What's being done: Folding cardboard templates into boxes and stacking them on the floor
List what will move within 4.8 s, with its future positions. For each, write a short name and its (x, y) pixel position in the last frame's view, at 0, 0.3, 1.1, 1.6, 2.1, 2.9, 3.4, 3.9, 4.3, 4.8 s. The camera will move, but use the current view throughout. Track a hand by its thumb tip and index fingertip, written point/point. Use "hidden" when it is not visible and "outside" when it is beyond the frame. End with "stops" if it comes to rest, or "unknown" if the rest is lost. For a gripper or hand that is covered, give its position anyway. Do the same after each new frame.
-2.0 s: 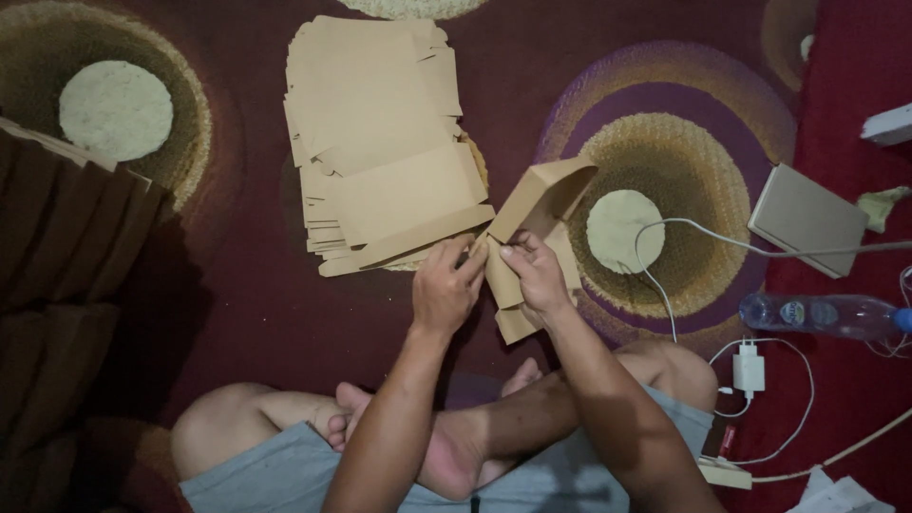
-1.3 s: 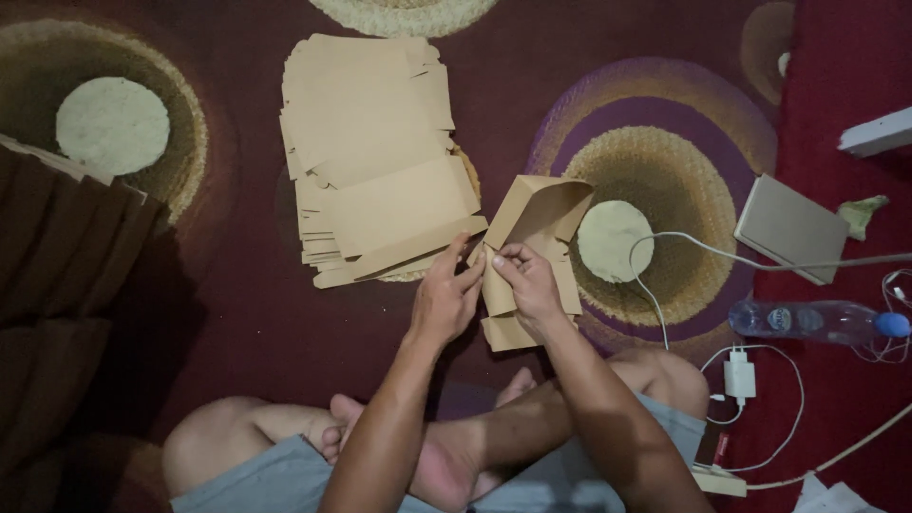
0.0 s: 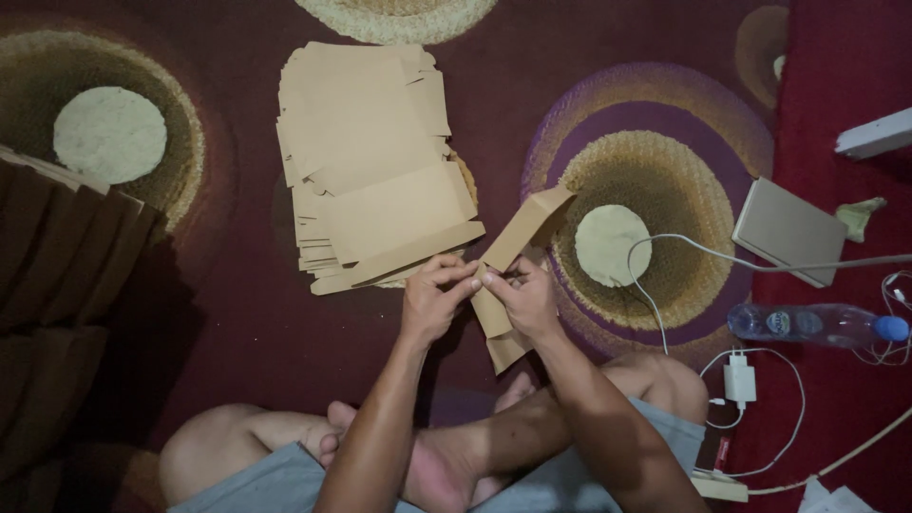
brown cardboard box with hinged lid: (516, 266) (520, 268) (527, 267) (515, 253) (478, 238) (473, 229) (431, 221) (411, 235) (415, 247) (425, 249)
left hand: (482, 281)/(474, 264) (492, 293)/(480, 264) (495, 300)/(483, 261) (476, 281)/(454, 253) (431, 263)/(415, 234) (431, 255)/(391, 227) (469, 268)/(447, 248) (482, 269)/(470, 251) (473, 269)/(478, 264) (479, 290)/(489, 275)
right hand: (481, 275)/(494, 273) (484, 272)/(494, 258) (478, 276)/(488, 262) (484, 273)/(478, 259) (553, 240)/(570, 227) (549, 244)/(549, 231) (489, 269)/(499, 236) (475, 286)/(478, 253) (487, 275)/(492, 243) (492, 262)/(494, 246)

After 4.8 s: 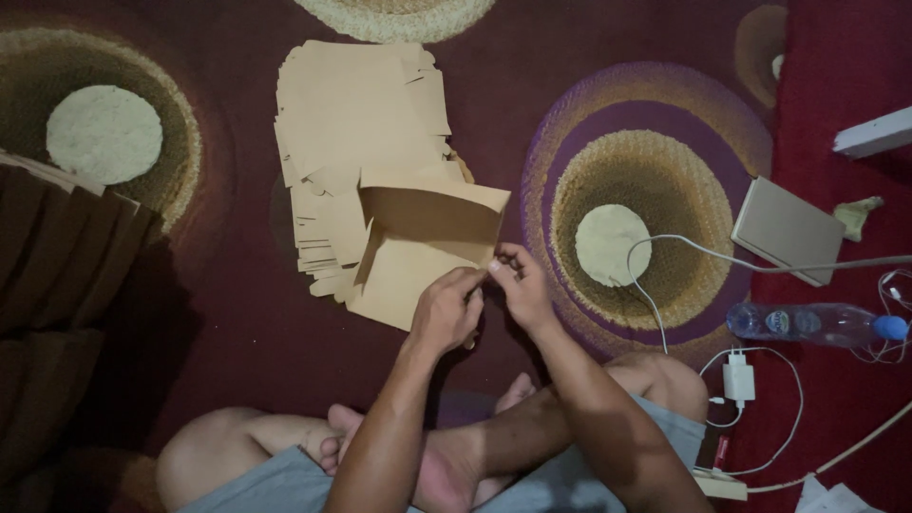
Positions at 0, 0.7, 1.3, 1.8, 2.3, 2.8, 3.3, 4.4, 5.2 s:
brown cardboard box with hinged lid: (425, 249) (440, 234) (418, 256) (419, 258) (422, 257) (423, 259) (419, 257) (404, 270) (412, 277)
left hand: (480, 291)/(489, 276) (476, 279)/(486, 269) (474, 279)/(475, 273) (477, 278)/(480, 275) (476, 275)/(480, 269) (477, 276)/(480, 270) (476, 273)/(478, 268) (472, 272)/(471, 271) (480, 289)/(471, 300)
right hand: (491, 263)/(493, 247) (519, 248)/(515, 241) (486, 270)/(494, 259) (489, 268)/(499, 257) (492, 268)/(503, 258) (492, 267)/(502, 256) (490, 272)/(499, 260) (476, 282)/(471, 269) (485, 277)/(482, 266)

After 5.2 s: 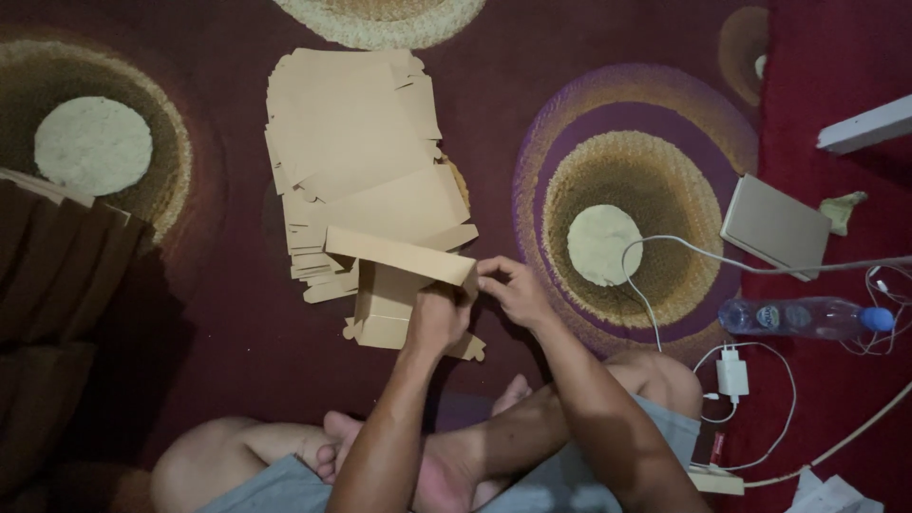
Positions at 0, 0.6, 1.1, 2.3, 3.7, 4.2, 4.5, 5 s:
brown cardboard box with hinged lid: (405, 282) (402, 283) (401, 282) (404, 267) (416, 252) (412, 234) (418, 220) (393, 222)
left hand: (472, 293)/(464, 304) (456, 306)/(450, 315) (461, 300)/(448, 309) (457, 302)/(451, 305) (487, 303)/(479, 274) (502, 310)/(479, 257) (501, 302)/(481, 261) (456, 269)/(456, 253)
right hand: (478, 281)/(474, 269) (467, 286)/(459, 280) (468, 286)/(463, 282) (467, 287)/(469, 279) (494, 256)/(488, 245) (481, 268)/(481, 248) (491, 264)/(479, 249) (475, 289)/(461, 268)

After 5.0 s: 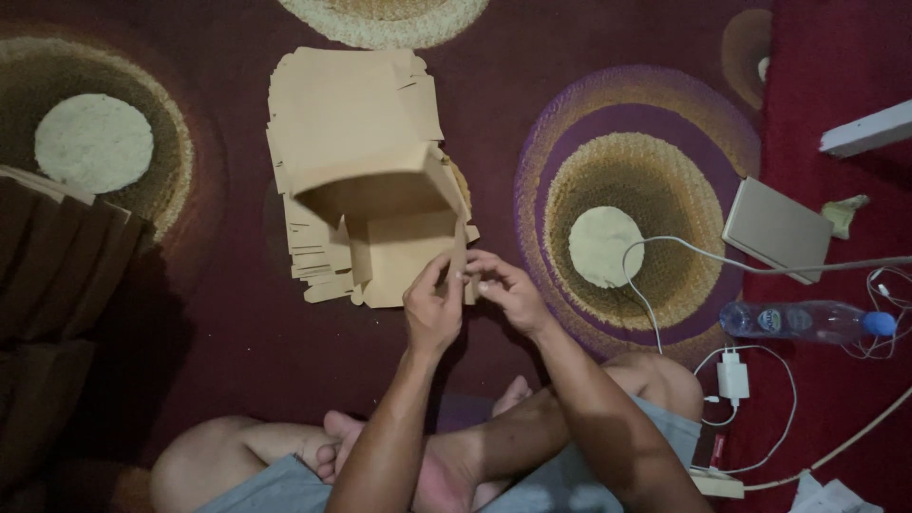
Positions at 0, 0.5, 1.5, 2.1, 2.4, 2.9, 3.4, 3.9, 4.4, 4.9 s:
brown cardboard box with hinged lid: (395, 222) (399, 224) (394, 257) (395, 258) (394, 259) (399, 253) (399, 244) (398, 248) (399, 240) (393, 238)
left hand: (458, 269)/(458, 253) (456, 267)/(452, 248) (484, 253)/(463, 259) (488, 246)/(474, 261) (492, 253)/(476, 263) (475, 253)/(473, 275) (477, 268)/(458, 262) (485, 253)/(459, 275) (476, 277)/(457, 268) (473, 272)/(450, 259)
right hand: (476, 289)/(463, 269) (466, 303)/(457, 285) (490, 268)/(495, 272) (492, 266)/(497, 271) (494, 265)/(501, 270) (495, 264)/(502, 268) (477, 278)/(487, 277) (474, 281)/(491, 267) (474, 277)/(479, 272) (477, 278)/(480, 272)

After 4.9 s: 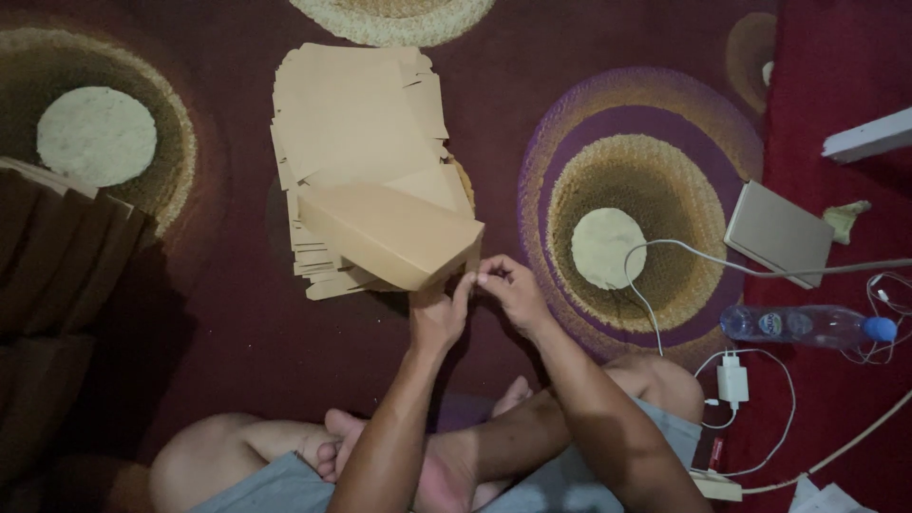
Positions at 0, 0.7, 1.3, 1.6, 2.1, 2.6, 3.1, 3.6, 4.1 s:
brown cardboard box with hinged lid: (395, 237) (396, 240) (388, 263) (388, 267) (417, 240) (454, 221) (487, 203) (491, 205) (551, 239)
left hand: (475, 272)/(452, 259) (481, 275)/(464, 263) (495, 274)/(453, 267) (483, 268)/(446, 268) (473, 277)/(480, 268) (436, 266)/(411, 244) (459, 288)/(453, 265) (470, 290)/(468, 270) (490, 284)/(495, 261)
right hand: (478, 278)/(481, 272) (475, 282)/(482, 267) (476, 280)/(481, 269) (479, 277)/(485, 265) (493, 261)/(482, 257) (520, 247)/(526, 239) (462, 291)/(475, 266) (483, 280)/(486, 276) (509, 268)/(511, 254)

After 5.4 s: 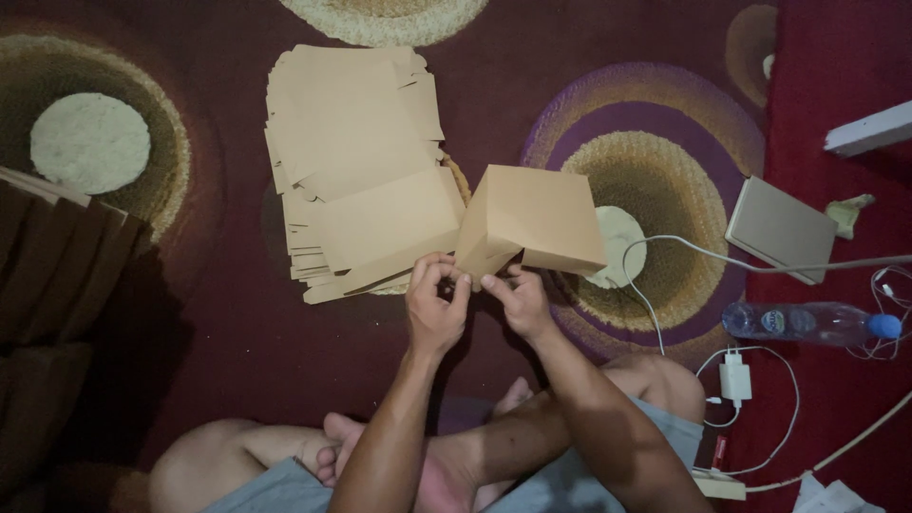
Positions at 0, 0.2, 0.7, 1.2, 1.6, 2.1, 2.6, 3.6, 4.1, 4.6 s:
brown cardboard box with hinged lid: (524, 224) (524, 225) (522, 223) (521, 223) (521, 222) (510, 223) (508, 224) (500, 219) (476, 223) (433, 212)
left hand: (464, 274)/(459, 280) (464, 274)/(457, 280) (471, 279)/(460, 283) (467, 274)/(457, 281) (471, 277)/(462, 280) (475, 281)/(467, 281) (463, 274)/(459, 275) (483, 287)/(433, 232) (488, 291)/(441, 232) (420, 266)/(399, 253)
right hand: (480, 274)/(482, 273) (480, 273)/(482, 277) (475, 278)/(481, 279) (482, 276)/(486, 282) (479, 276)/(484, 276) (479, 276)/(478, 271) (479, 273)/(477, 272) (482, 286)/(483, 275) (469, 300)/(467, 289) (475, 279)/(528, 226)

